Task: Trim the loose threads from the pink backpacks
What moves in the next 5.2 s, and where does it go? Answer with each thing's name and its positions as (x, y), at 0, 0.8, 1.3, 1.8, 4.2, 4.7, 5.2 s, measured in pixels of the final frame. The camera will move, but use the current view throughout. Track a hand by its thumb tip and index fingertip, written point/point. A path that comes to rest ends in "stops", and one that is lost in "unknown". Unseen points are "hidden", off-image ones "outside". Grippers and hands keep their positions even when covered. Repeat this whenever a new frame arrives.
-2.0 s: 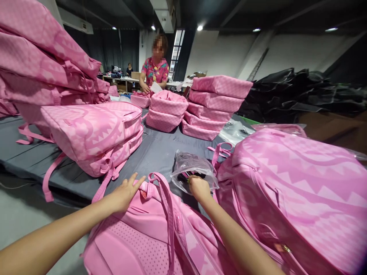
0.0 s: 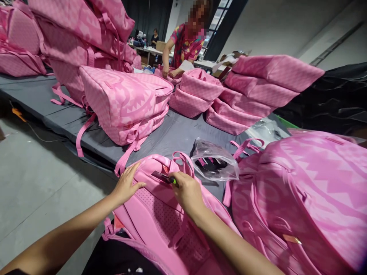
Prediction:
pink backpack: (169, 220) (171, 219) (175, 218) (166, 216) outside (124, 56) (124, 56)
pink backpack: (307, 199) (307, 199) (307, 199) (307, 199) (307, 199) (307, 199) (335, 210)
green and black thread trimmer: (173, 181) (180, 206) (187, 229) (157, 179) hidden (218, 191) (300, 221)
black card tag: (161, 176) (140, 185) hidden hidden hidden hidden hidden
left hand: (144, 182)/(141, 162) (131, 180)/(139, 179) (157, 213)/(163, 205) (141, 184)/(141, 171) unknown

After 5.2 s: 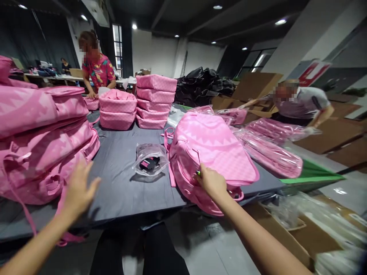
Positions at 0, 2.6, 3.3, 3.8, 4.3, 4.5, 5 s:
pink backpack: (212, 153) (129, 252) (119, 271) (122, 243) (128, 246) (132, 240) (131, 225)
green and black thread trimmer: (199, 173) (189, 235) (172, 222) (144, 201) (159, 215) (160, 214) (165, 215)
left hand: (109, 182)/(101, 166) (98, 226)/(58, 216) (76, 247)/(66, 244) (73, 252)/(52, 247) (154, 201)/(148, 193) (156, 202)/(147, 197) (144, 192)/(138, 181)
right hand: (198, 174)/(201, 169) (181, 231)/(179, 217) (164, 218)/(166, 205) (142, 212)/(137, 204) (156, 212)/(154, 199) (159, 214)/(155, 200) (160, 212)/(160, 200)

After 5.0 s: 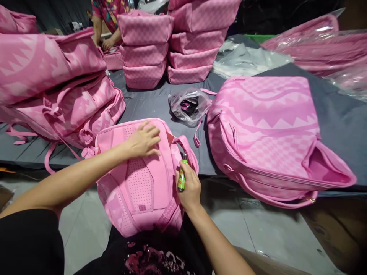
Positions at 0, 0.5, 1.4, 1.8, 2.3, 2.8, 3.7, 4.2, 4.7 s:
pink backpack: (140, 177) (136, 172) (134, 171) (135, 170) (135, 170) (134, 170) (149, 163) hidden hidden
green and black thread trimmer: (182, 177) (187, 174) (179, 165) (179, 160) (181, 156) (172, 149) hidden hidden (140, 177)
left hand: (161, 152)/(155, 140) (157, 152)/(151, 144) (157, 158)/(155, 162) (157, 158)/(155, 162) (157, 158)/(155, 162) (156, 159)/(155, 163) (162, 158)/(163, 158) unknown
right hand: (177, 173)/(178, 162) (179, 170)/(180, 162) (168, 160)/(168, 162) (165, 157)/(168, 161) (165, 155)/(170, 165) (160, 153)/(169, 160) unknown

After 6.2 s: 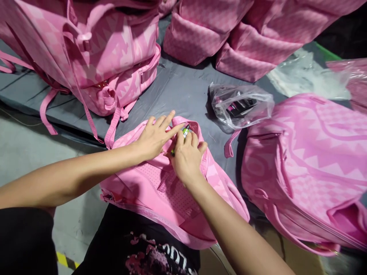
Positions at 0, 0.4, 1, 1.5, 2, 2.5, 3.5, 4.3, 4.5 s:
pink backpack: (175, 187) (177, 185) (168, 185) (167, 185) (167, 185) (175, 191) (181, 193) (185, 194) (186, 192)
green and black thread trimmer: (181, 137) (191, 159) (179, 159) (177, 162) (179, 161) (177, 161) (168, 168) (171, 164) (167, 166)
left hand: (162, 145)/(183, 123) (161, 145)/(176, 125) (161, 142)/(168, 133) (160, 141)/(168, 133) (159, 138)/(167, 132) (157, 142)/(166, 139) (143, 149)/(162, 118) (138, 146)/(162, 119) (137, 142)/(161, 120)
right hand: (171, 146)/(179, 130) (180, 154)/(184, 138) (171, 160)/(165, 155) (172, 162)/(164, 157) (171, 160)/(163, 157) (169, 159)/(162, 154) (161, 169)/(154, 169) (165, 165)/(158, 159) (160, 164)/(153, 158)

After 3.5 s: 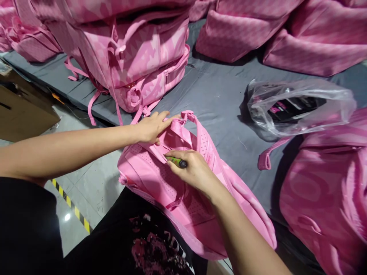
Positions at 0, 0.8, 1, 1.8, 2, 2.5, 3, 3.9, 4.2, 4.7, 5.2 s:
pink backpack: (189, 191) (193, 192) (194, 191) (190, 182) (187, 181) (187, 181) (185, 183) (170, 172) (186, 160) (184, 155) (170, 183)
green and black thread trimmer: (177, 161) (181, 158) (176, 160) (163, 152) (164, 152) (164, 152) (164, 151) (312, 145) (296, 153) (265, 168) (228, 187)
left hand: (158, 142)/(180, 115) (154, 139)/(179, 116) (154, 136)/(178, 116) (150, 134)/(167, 113) (149, 133)/(167, 113) (149, 132)/(166, 113) (150, 131)/(166, 113) (149, 129)/(162, 115) (145, 130)/(163, 116) (145, 130)/(164, 116) (158, 128)/(163, 127)
right hand: (170, 161)/(164, 160) (175, 158)/(169, 151) (171, 156)/(164, 150) (158, 149)/(154, 143) (157, 149)/(154, 143) (156, 148)/(154, 142) (156, 149)/(153, 141) (273, 131)/(261, 120) (293, 112)/(288, 110) (284, 112)/(285, 114) (233, 159)/(211, 140)

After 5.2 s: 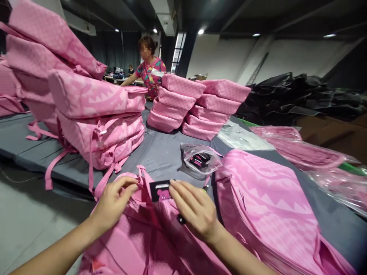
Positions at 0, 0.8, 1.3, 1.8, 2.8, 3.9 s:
pink backpack: (149, 233) (130, 264) (137, 261) (148, 250) (144, 242) (144, 222)
green and black thread trimmer: (181, 218) (130, 273) (154, 208) (131, 204) (129, 205) (116, 192)
black card tag: (161, 191) (120, 229) (134, 204) (120, 192) hidden hidden
left hand: (136, 186)/(137, 184) (106, 233)/(117, 228) (112, 214)/(111, 218) (117, 205)/(119, 188) (114, 205)/(109, 192) (111, 203)/(109, 191)
right hand: (179, 199)/(167, 190) (138, 242)/(123, 237) (142, 210)/(140, 212) (125, 201)/(127, 202) (135, 202)/(134, 205) (115, 196)/(117, 190)

